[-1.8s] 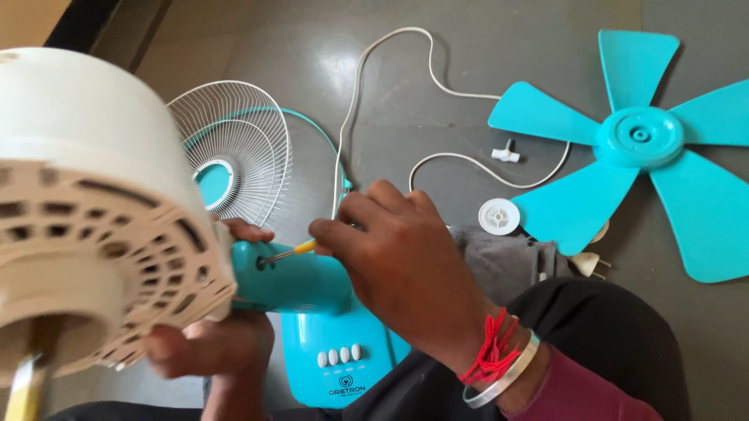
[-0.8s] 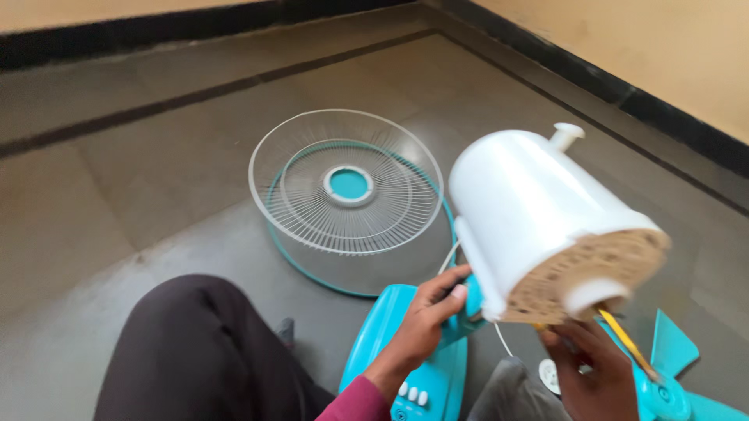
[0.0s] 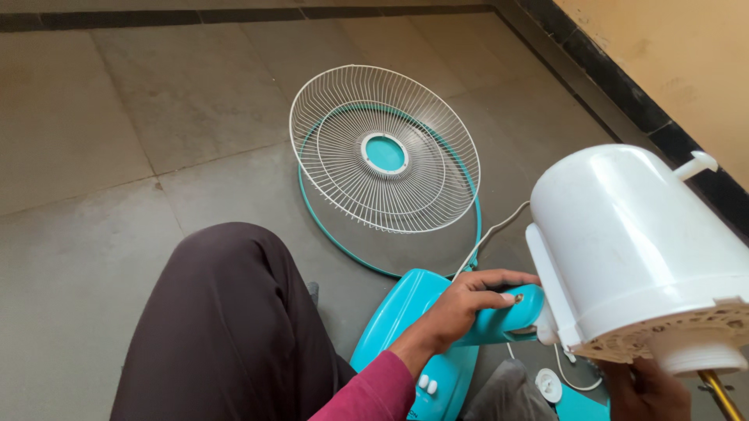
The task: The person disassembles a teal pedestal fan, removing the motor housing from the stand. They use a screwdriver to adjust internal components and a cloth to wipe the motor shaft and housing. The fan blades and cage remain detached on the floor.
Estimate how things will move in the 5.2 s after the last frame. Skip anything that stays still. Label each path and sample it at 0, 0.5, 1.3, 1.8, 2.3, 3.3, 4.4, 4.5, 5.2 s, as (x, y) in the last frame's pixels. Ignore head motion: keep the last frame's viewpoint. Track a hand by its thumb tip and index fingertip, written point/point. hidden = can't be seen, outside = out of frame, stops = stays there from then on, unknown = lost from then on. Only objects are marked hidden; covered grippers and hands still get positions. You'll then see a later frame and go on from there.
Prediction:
teal fan with white motor housing: (641, 260) (644, 257) (644, 260) (645, 257) (635, 258) (600, 254) (588, 253) stops
right hand: (600, 355)/(602, 343) (599, 361)/(608, 345) (604, 357)/(610, 338) (611, 354)/(624, 338) (591, 361)/(609, 349) (605, 355)/(606, 334) (598, 357)/(605, 338) (614, 355)/(615, 342) (591, 356)/(598, 334)

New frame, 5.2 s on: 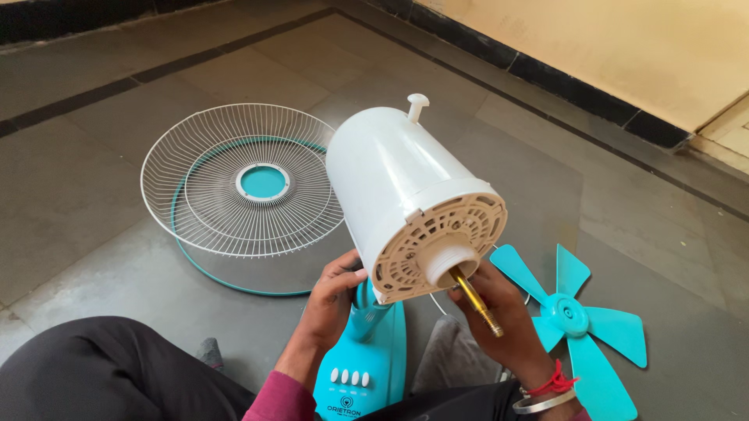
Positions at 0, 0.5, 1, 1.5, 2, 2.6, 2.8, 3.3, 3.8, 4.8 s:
teal fan with white motor housing: (412, 206) (419, 206) (420, 206) (415, 199) (421, 202) (432, 200) (416, 204) (388, 187) (351, 183) (368, 203)
yellow-handled screwdriver: hidden hidden hidden hidden hidden hidden hidden (431, 319) (446, 316) (437, 310)
left hand: (363, 273)/(387, 252) (364, 274)/(388, 254) (363, 272)/(388, 255) (399, 297)/(396, 248) (405, 296)/(397, 246) (408, 292)/(394, 245) (400, 295)/(394, 247) (390, 258)/(391, 251) (384, 277)/(383, 235) (393, 291)/(394, 255)
right hand: (448, 292)/(447, 271) (449, 289)/(449, 271) (457, 293)/(457, 291) (447, 288)/(444, 279) (448, 289)/(445, 277) (447, 281)/(436, 266) (457, 285)/(438, 282) (422, 333)/(419, 298) (447, 330)/(449, 313) (442, 338)/(450, 312)

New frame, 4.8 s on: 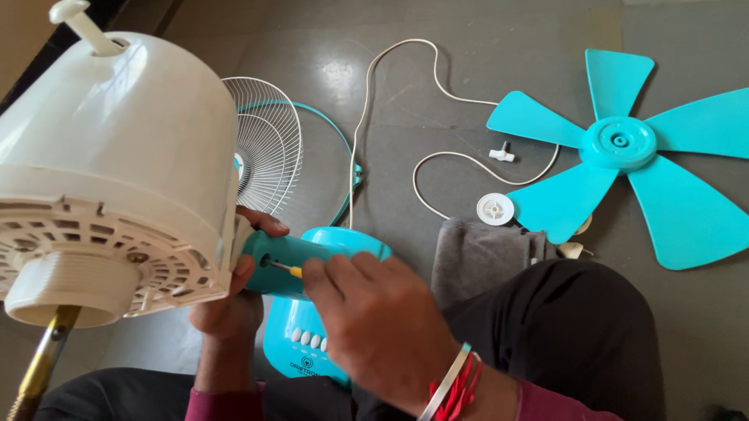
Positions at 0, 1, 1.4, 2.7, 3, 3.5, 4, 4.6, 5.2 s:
teal fan with white motor housing: (117, 187) (227, 150) (208, 148) (236, 137) (259, 125) (199, 138) (208, 118) (211, 146) (188, 148)
yellow-handled screwdriver: (296, 271) (313, 259) (315, 256) (400, 315) (389, 316) (377, 191) (289, 26) (241, 73) (176, 173)
left hand: (246, 267)/(247, 215) (300, 250)/(299, 225) (294, 240)/(294, 223) (294, 236)/(283, 207) (296, 241)/(287, 212) (157, 286)/(199, 175) (175, 241)/(222, 157) (214, 255)/(250, 169) (269, 270)/(276, 190)
right hand: (323, 302)/(318, 265) (323, 277)/(321, 256) (322, 267)/(319, 264) (403, 319)/(381, 323) (393, 331)/(372, 329) (327, 193)/(351, 135) (259, 45)/(262, 14) (189, 93)/(225, 28) (110, 213)/(160, 91)

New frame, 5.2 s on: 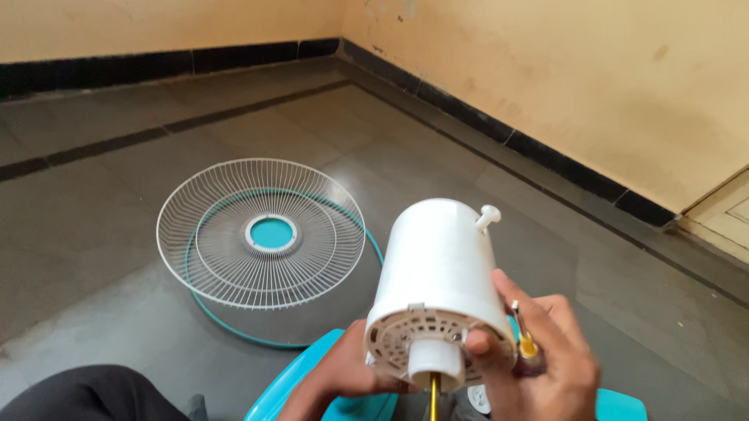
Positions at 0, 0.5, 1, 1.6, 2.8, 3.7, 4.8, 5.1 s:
teal fan with white motor housing: (439, 295) (436, 279) (456, 286) (460, 279) (489, 285) (466, 284) (458, 291) (451, 291)
yellow-handled screwdriver: (527, 344) (536, 371) (528, 372) (533, 366) (544, 362) (527, 371) (533, 403) (526, 418)
left hand: (414, 388)/(421, 329) (430, 338)/(411, 311) (434, 354)/(424, 304) (442, 351)/(422, 300) (434, 348)/(413, 321) (429, 362)/(419, 305) (433, 366)/(426, 314) (434, 368)/(428, 324)
right hand: (469, 335)/(501, 291) (475, 331)/(504, 300) (495, 354)/(529, 302) (504, 342)/(525, 299) (493, 322)/(553, 284) (474, 343)/(517, 255) (493, 392)/(537, 288) (484, 397)/(560, 298)

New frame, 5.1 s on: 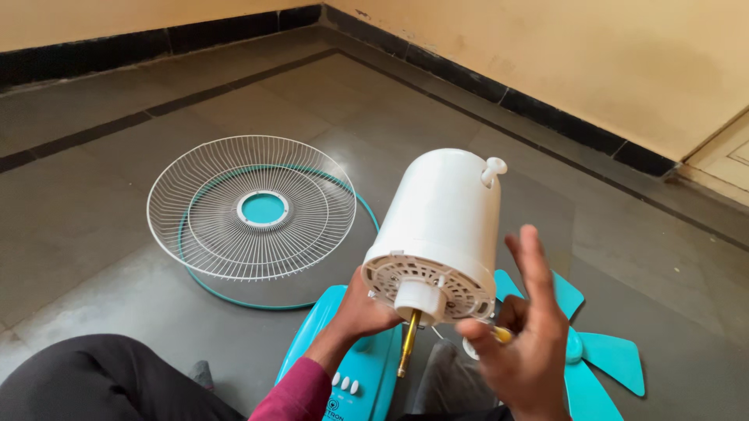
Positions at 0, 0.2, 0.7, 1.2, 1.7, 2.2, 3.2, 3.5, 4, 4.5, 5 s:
yellow-handled screwdriver: (501, 334) (479, 303) (504, 242) (501, 224) (506, 247) (437, 341) (420, 353) (404, 376) (409, 376) (515, 408) hidden
left hand: (424, 309)/(417, 272) (422, 304)/(416, 270) (420, 304)/(412, 266) (418, 301)/(410, 258) (408, 296)/(409, 258) (392, 299)/(396, 274) (421, 313)/(417, 263) (418, 309)/(419, 271) (412, 306)/(406, 268) (440, 397)/(433, 381) (441, 372)/(432, 361)
right hand: (463, 318)/(533, 232) (432, 273)/(482, 212) (460, 208)/(480, 183) (463, 194)/(469, 174) (482, 216)/(485, 188) (416, 330)/(415, 325) (411, 359)/(413, 343) (404, 385)/(408, 374) (406, 388)/(407, 373) (514, 416)/(519, 417) (507, 415)/(514, 413)

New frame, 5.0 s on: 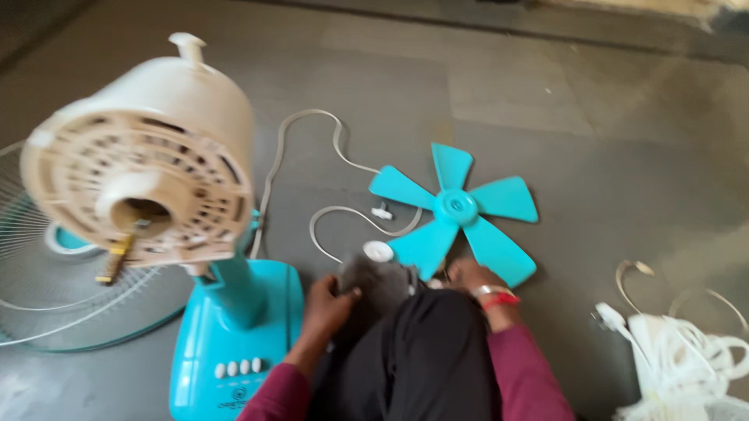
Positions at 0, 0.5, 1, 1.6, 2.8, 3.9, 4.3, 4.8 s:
teal fan with white motor housing: (146, 170) (146, 170) (146, 170) (146, 170) (187, 160) (183, 164) (181, 160) (198, 151)
grey cloth: (374, 290) (370, 263) (335, 291) (300, 312) (232, 265) (266, 258) (260, 261) (246, 284)
left hand: (359, 288)/(349, 281) (359, 250)/(359, 223) (331, 295)/(336, 254) (168, 293)/(147, 271) (184, 234)/(212, 197) (173, 243)/(202, 194) (165, 256)/(202, 198) (178, 251)/(207, 201)
right hand: (444, 286)/(450, 281) (390, 240)/(386, 212) (325, 287)/(331, 264) (320, 299)/(333, 265) (220, 258)/(217, 213) (253, 244)/(251, 200) (250, 257)/(240, 214) (236, 274)/(235, 242)

